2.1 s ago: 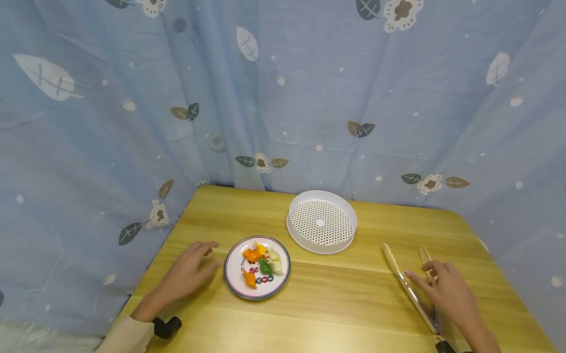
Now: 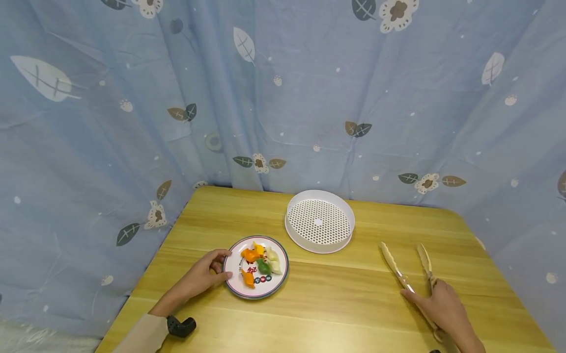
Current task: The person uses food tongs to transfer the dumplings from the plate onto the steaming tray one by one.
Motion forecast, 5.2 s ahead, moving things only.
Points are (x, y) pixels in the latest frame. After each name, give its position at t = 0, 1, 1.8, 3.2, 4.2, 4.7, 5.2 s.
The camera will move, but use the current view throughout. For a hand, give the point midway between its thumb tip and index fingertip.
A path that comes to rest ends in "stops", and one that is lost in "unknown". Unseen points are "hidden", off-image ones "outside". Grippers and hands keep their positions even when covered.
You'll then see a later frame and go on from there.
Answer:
metal food tongs with cream tips: (416, 283) (413, 271) (393, 261) (357, 264) (330, 275) (314, 281) (313, 280)
right hand: (415, 291) (416, 276) (395, 279) (359, 278) (335, 286) (320, 289) (315, 289)

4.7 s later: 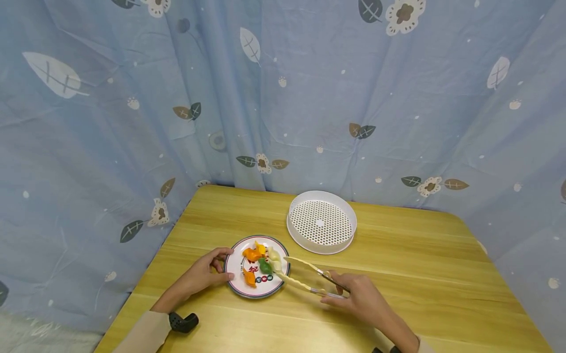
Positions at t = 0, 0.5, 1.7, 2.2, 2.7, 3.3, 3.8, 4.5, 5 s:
metal food tongs with cream tips: (316, 281) (314, 281) (313, 275) (317, 274) (319, 270) (324, 254) (340, 236) (346, 221) (345, 219)
white dumpling: (277, 266) (277, 266) (276, 264) (278, 261) (277, 254) (284, 233) (307, 214) (319, 205) (322, 203)
right hand: (321, 290) (317, 289) (317, 281) (321, 280) (323, 276) (330, 262) (346, 243) (351, 228) (350, 223)

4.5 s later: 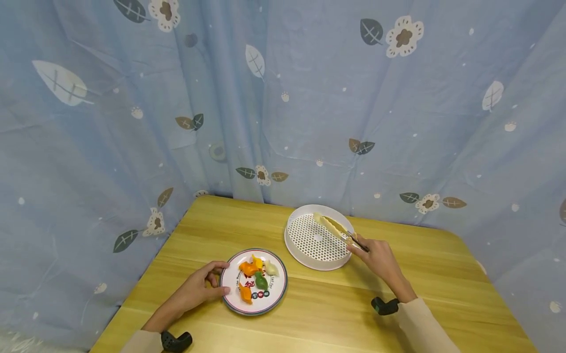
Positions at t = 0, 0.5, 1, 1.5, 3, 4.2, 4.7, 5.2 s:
metal food tongs with cream tips: (345, 235) (344, 233) (343, 233) (347, 231) (316, 271) (301, 280) stops
right hand: (350, 242) (349, 237) (347, 239) (351, 237) (317, 275) (304, 289) (302, 287) (304, 284)

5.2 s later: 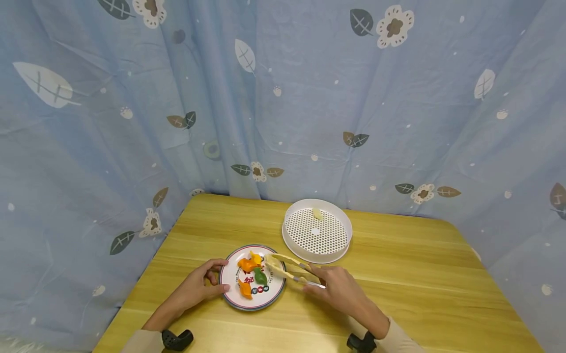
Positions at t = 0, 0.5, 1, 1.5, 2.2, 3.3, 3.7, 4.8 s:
metal food tongs with cream tips: (299, 272) (305, 267) (311, 258) (322, 249) (327, 235) (325, 226) (325, 226) (318, 239)
white dumpling: (272, 262) (275, 252) (283, 241) (295, 228) (305, 219) (308, 215) stops
right hand: (302, 278) (305, 274) (314, 264) (325, 252) (330, 240) (326, 231) (328, 231) (317, 245)

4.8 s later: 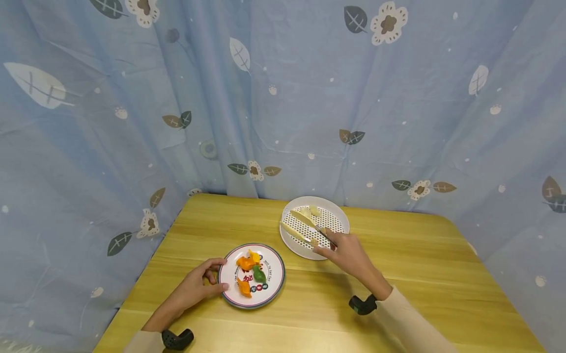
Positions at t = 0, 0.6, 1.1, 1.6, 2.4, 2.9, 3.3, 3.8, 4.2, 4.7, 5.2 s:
metal food tongs with cream tips: (316, 236) (300, 255) (289, 270) (293, 277) (289, 283) (290, 284) (294, 280) (301, 266) (312, 255) (322, 244) (323, 235)
green dumpling: (259, 276) (259, 276) (259, 276) (259, 276) (259, 276) (261, 271) (262, 265) (273, 249) (284, 235) (295, 222) (297, 215)
right hand: (315, 243) (302, 261) (293, 280) (295, 285) (292, 288) (293, 288) (296, 284) (304, 274) (315, 260) (324, 248) (323, 239)

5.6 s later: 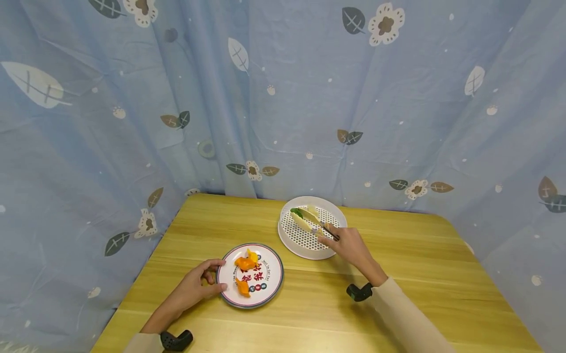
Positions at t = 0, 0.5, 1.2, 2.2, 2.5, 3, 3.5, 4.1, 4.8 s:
metal food tongs with cream tips: (318, 228) (316, 227) (315, 229) (310, 237) (303, 247) (291, 264) (281, 282) (276, 293) (275, 295)
right hand: (320, 232) (317, 231) (316, 233) (310, 244) (304, 252) (292, 276) (284, 286) (281, 298) (280, 305)

